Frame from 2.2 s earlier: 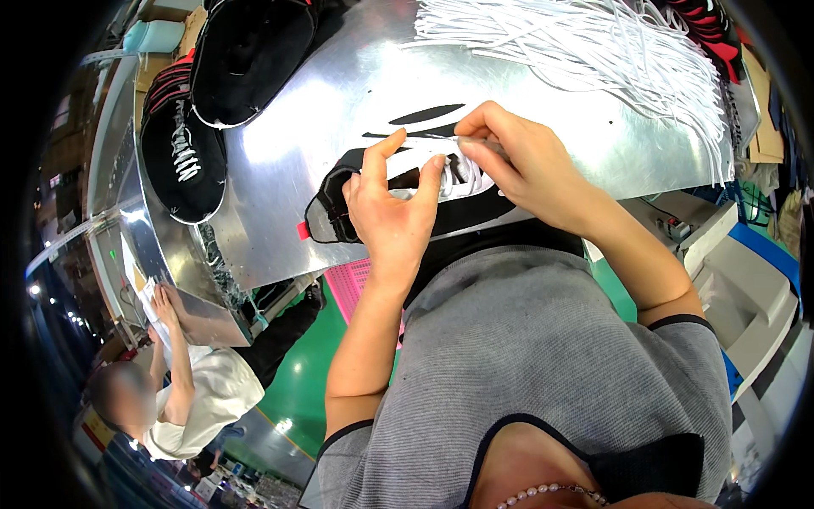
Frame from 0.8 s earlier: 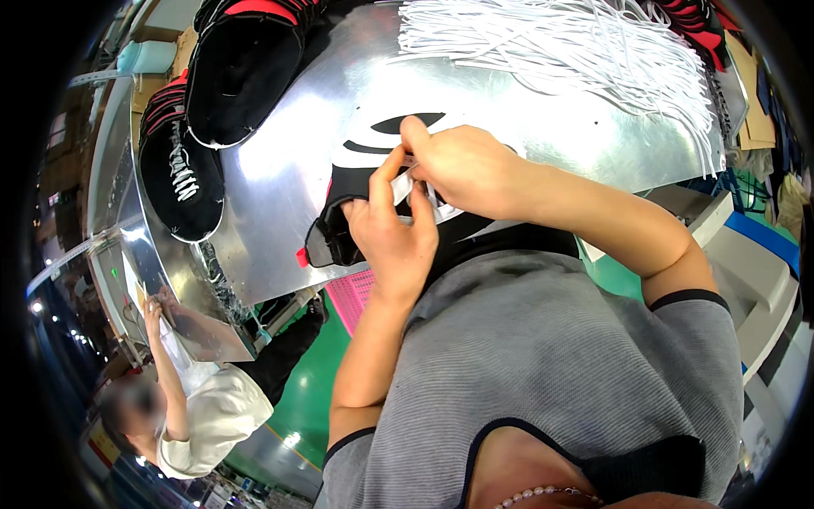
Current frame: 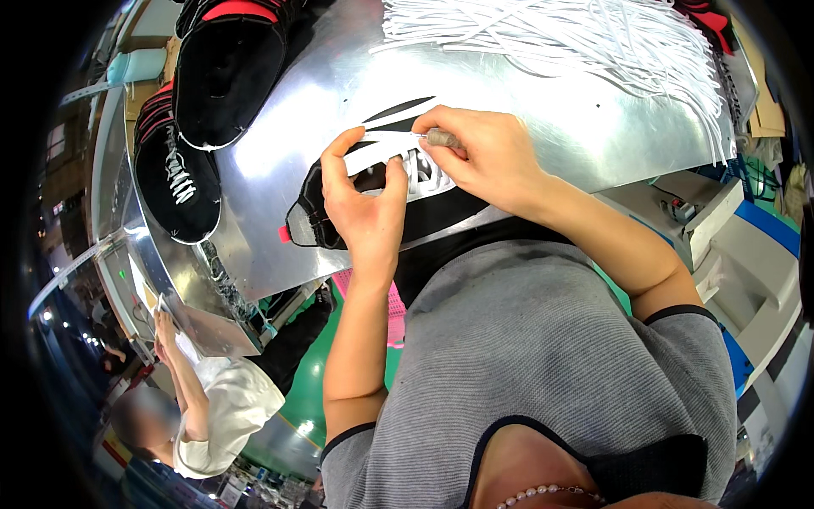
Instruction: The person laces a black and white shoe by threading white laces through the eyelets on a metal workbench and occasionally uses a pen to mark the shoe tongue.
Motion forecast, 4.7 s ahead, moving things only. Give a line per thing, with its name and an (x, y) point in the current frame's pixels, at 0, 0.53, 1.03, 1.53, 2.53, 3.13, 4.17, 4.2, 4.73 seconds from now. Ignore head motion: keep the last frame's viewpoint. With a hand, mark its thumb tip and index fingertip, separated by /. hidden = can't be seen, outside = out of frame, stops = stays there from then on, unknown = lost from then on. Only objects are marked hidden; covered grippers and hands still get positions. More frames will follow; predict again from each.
black and white shoe upper: (407, 172) (398, 182) (400, 167) (391, 165) (392, 158) (393, 164) (448, 210) (446, 205) (461, 217)
white shoelace: (422, 171) (413, 186) (392, 176) (416, 148) (414, 143) (405, 148) (473, 250) (473, 246) (490, 239)
wooden-handled lacing awl: (440, 137) (429, 167) (446, 298) (452, 185) (439, 184) (422, 183) hidden hidden hidden
left hand: (392, 159)/(363, 132) (401, 182)/(377, 145) (369, 149)/(359, 129) (400, 206)/(380, 185) (410, 193)/(393, 177) (408, 205)/(403, 183) (420, 277)/(414, 255) (418, 276)/(413, 255) (426, 278)/(413, 256)
right hand: (428, 145)/(426, 135) (424, 174)/(407, 163) (411, 268)/(402, 264) (428, 191)/(435, 188) (440, 189)/(449, 182) (414, 191)/(423, 172) (517, 155)/(486, 149) (514, 172)/(478, 161) (531, 198)/(501, 198)

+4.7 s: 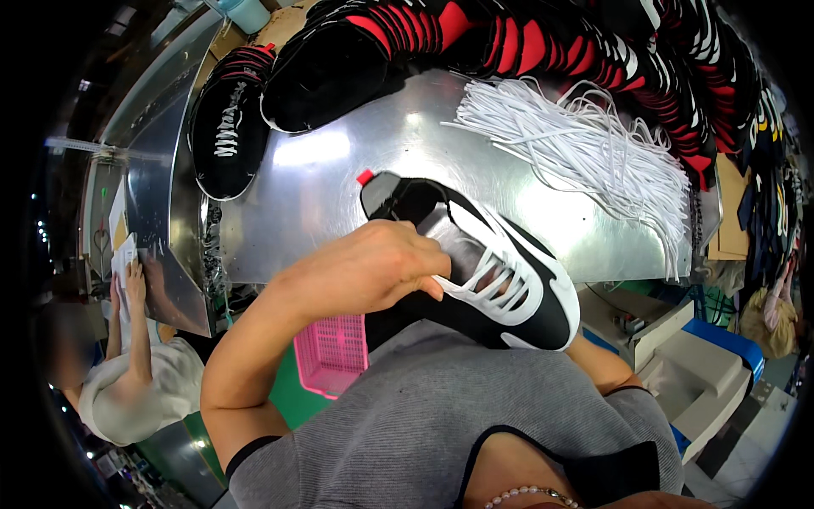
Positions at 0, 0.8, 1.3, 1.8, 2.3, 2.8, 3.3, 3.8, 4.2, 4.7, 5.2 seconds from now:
black and white shoe upper: (471, 265) (437, 227) (434, 229) (428, 229) (426, 231) (422, 241) (391, 250) (234, 112) (221, 113) (226, 108) (226, 108)
white shoelace: (493, 280) (442, 242) (439, 247) (430, 251) (433, 249) (437, 260) (432, 264) (230, 127) (220, 116) stops
wooden-handled lacing awl: hidden (466, 259) (471, 246) (438, 262) (462, 273) (456, 232) (456, 220) (498, 174) (527, 141) hidden hidden
black and white shoe upper: (326, 76) (326, 76) (326, 76) (326, 76) (326, 76) (326, 76) (326, 76) (326, 76) (326, 76) (249, 151) (371, 188)
white shoelace: hidden hidden hidden hidden hidden hidden hidden hidden hidden (574, 211) (520, 362)
left hand: (438, 296)/(431, 278) (438, 223)/(437, 178) (421, 207)/(436, 172) (418, 205)/(435, 171) (423, 215)/(445, 183) (401, 268)/(376, 238) (382, 260)/(379, 237) (278, 98)/(254, 79) (267, 100)/(256, 80) (220, 169)/(218, 158) (460, 204)/(451, 175)
right hand: (520, 269)/(497, 264) (464, 261)/(456, 251) (465, 249)/(460, 237) (434, 263)/(436, 257) (448, 273)/(451, 267) (440, 236)/(447, 231) (437, 230)/(441, 226) (529, 153)/(527, 142) (526, 145)/(525, 139) (608, 188)/(606, 173) (633, 321)/(632, 315)

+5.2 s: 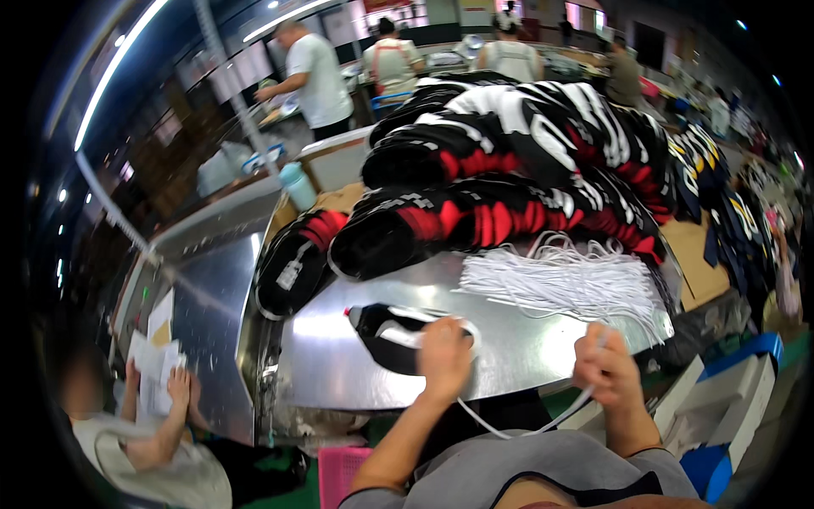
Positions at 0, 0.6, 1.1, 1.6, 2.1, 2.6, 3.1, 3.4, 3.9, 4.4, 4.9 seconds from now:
wooden-handled lacing awl: hidden hidden (461, 334) (459, 346) (459, 339) (475, 334) (490, 330) (499, 327) (480, 320) (472, 345) (475, 327)
black and white shoe upper: (407, 338) (418, 353) (414, 344) (418, 353) (417, 347) (434, 367) (420, 349) (402, 346) (416, 345) (404, 331) (430, 330)
white shoelace: (528, 430) (441, 364) (448, 357) (460, 363) (454, 358) (453, 354) (452, 351) (430, 352) (443, 379) (436, 354) (454, 356)
left hand: (469, 342)/(461, 323) (425, 319)/(442, 339) (425, 336)/(440, 342) (434, 347)/(441, 342) (439, 341)/(437, 332) (463, 357)/(463, 346) (446, 349)/(449, 342) (413, 340)/(429, 339) (416, 351)/(414, 341) (417, 355)/(413, 347) (441, 355)/(438, 347)
right hand: (584, 358)/(582, 355) (439, 342)/(438, 347) (450, 338)/(450, 342) (445, 351)/(447, 355) (456, 343)/(458, 338) (466, 340)/(466, 329) (471, 349)/(464, 341) (503, 333)/(497, 325) (459, 328)/(465, 319) (455, 350)/(453, 349) (463, 330)/(448, 340)

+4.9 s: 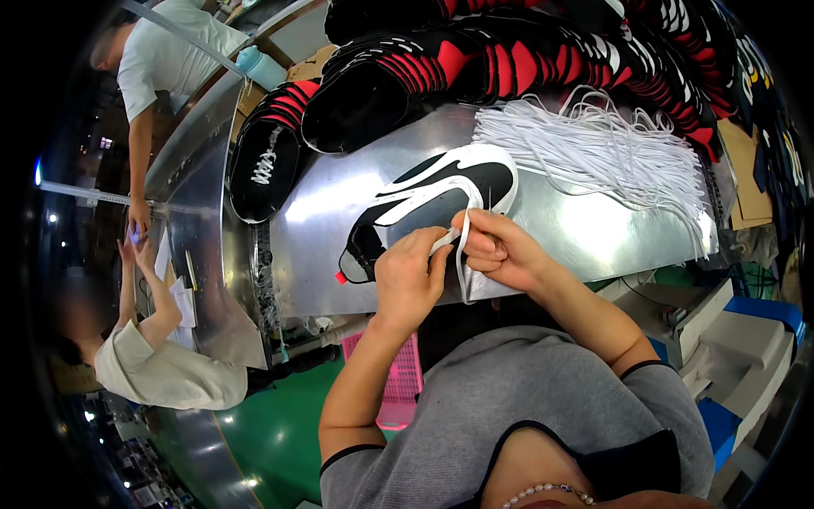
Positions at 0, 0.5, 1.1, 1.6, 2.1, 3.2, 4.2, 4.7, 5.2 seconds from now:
wooden-handled lacing awl: (490, 207) (499, 221) (510, 237) (478, 192) (486, 256) (529, 204) (534, 214) (546, 206) (552, 197)
black and white shoe upper: (430, 213) (354, 230) (423, 242) (433, 241) (437, 241) (439, 231) (441, 238) (457, 236) (455, 230)
white shoelace: (463, 248) (484, 225) (481, 237) (468, 227) (466, 223) (492, 290) (478, 267) (362, 252) (488, 236)
left hand: (447, 245)/(442, 235) (407, 227)/(398, 215) (435, 267)/(431, 252) (463, 250)/(448, 248) (458, 237)/(442, 247) (451, 270)/(459, 255) (458, 238)/(458, 237) (241, 292)/(237, 293) (437, 223)/(434, 217)
right hand: (474, 212)/(455, 227) (532, 311)/(542, 306) (479, 249)/(483, 243) (455, 200)/(458, 192) (482, 263)/(484, 251) (506, 221)/(515, 201) (506, 233)/(516, 215) (517, 213)/(530, 206) (532, 198)/(542, 194)

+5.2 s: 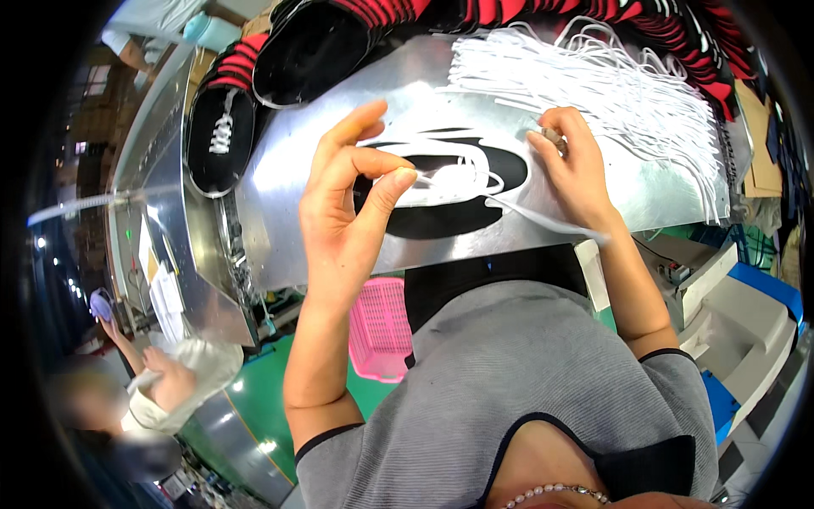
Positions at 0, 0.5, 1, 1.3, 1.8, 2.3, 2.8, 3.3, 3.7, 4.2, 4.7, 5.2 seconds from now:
wooden-handled lacing awl: (555, 139) (528, 166) (490, 166) (508, 171) (486, 168) (480, 151) (475, 135) (482, 125) (496, 141) (520, 167) (509, 189) (500, 206)
black and white shoe upper: (432, 185) (420, 178) (449, 192) (449, 189) (453, 189) (451, 186) (445, 191) (453, 191) (455, 185) (455, 185) (457, 180) (460, 177)
white shoelace: (477, 191) (491, 196) (480, 195) (487, 188) (482, 189) (492, 189) (478, 187) (460, 198) (479, 185) (492, 189) (499, 170) (493, 178)
left hand: (408, 177)/(404, 169) (418, 183)/(420, 190) (465, 163)/(460, 166) (464, 167)/(455, 169) (460, 177)/(454, 183) (454, 176)/(458, 194) (466, 182)/(460, 168) (383, 241)/(370, 239) (457, 215)/(454, 208) (464, 232)/(459, 224) (470, 205)/(458, 194) (471, 206)/(458, 194)
right hand: (530, 139)/(542, 135) (492, 175)/(482, 179) (470, 171)/(482, 145) (490, 172)/(499, 155) (496, 181)/(495, 169) (507, 152)/(511, 150) (478, 140)/(477, 130) (480, 130)/(483, 118) (508, 187)/(501, 170) (527, 160)/(505, 143) (517, 167)/(517, 155) (504, 213)/(510, 208)

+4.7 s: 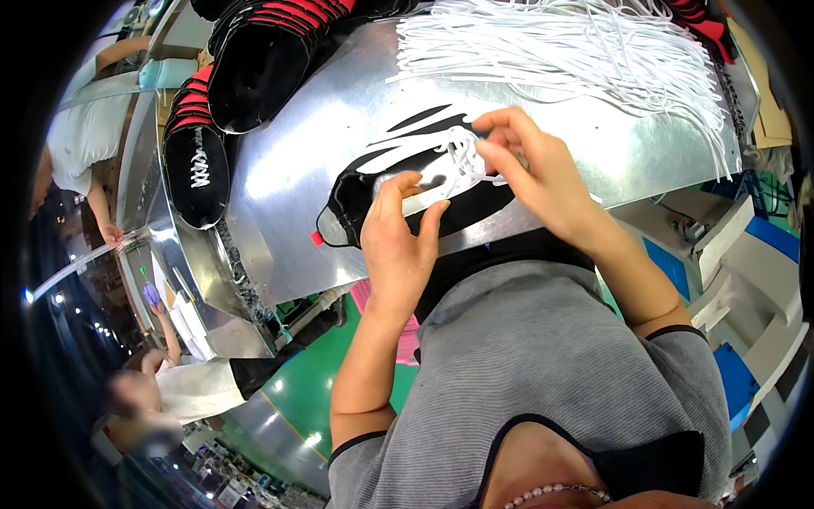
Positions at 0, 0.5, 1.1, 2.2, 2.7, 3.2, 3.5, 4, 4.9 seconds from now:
wooden-handled lacing awl: (476, 179) (474, 196) (516, 223) (464, 206) (439, 188) (501, 167) (479, 196) (480, 194) (499, 151)
black and white shoe upper: (420, 178) (423, 173) (444, 190) (415, 196) (420, 188) (437, 212) (436, 216) (436, 213) (433, 188)
white shoelace: (463, 159) (462, 166) (488, 204) (472, 229) (467, 218) (483, 207) (476, 219) (481, 218) (479, 187)
left hand: (441, 200)/(426, 191) (444, 201)/(428, 190) (461, 229)/(460, 224) (446, 238)/(450, 232) (461, 239)/(459, 234) (456, 210)/(419, 170) (454, 200)/(422, 172) (448, 204)/(422, 177) (429, 192)/(417, 161)
right hand: (482, 153)/(482, 137) (480, 203)/(486, 196) (497, 224)/(505, 211) (461, 222)/(451, 207) (470, 185)/(451, 175) (469, 175)/(468, 160) (475, 199)/(452, 183) (478, 202)/(483, 188) (443, 187)/(444, 173)

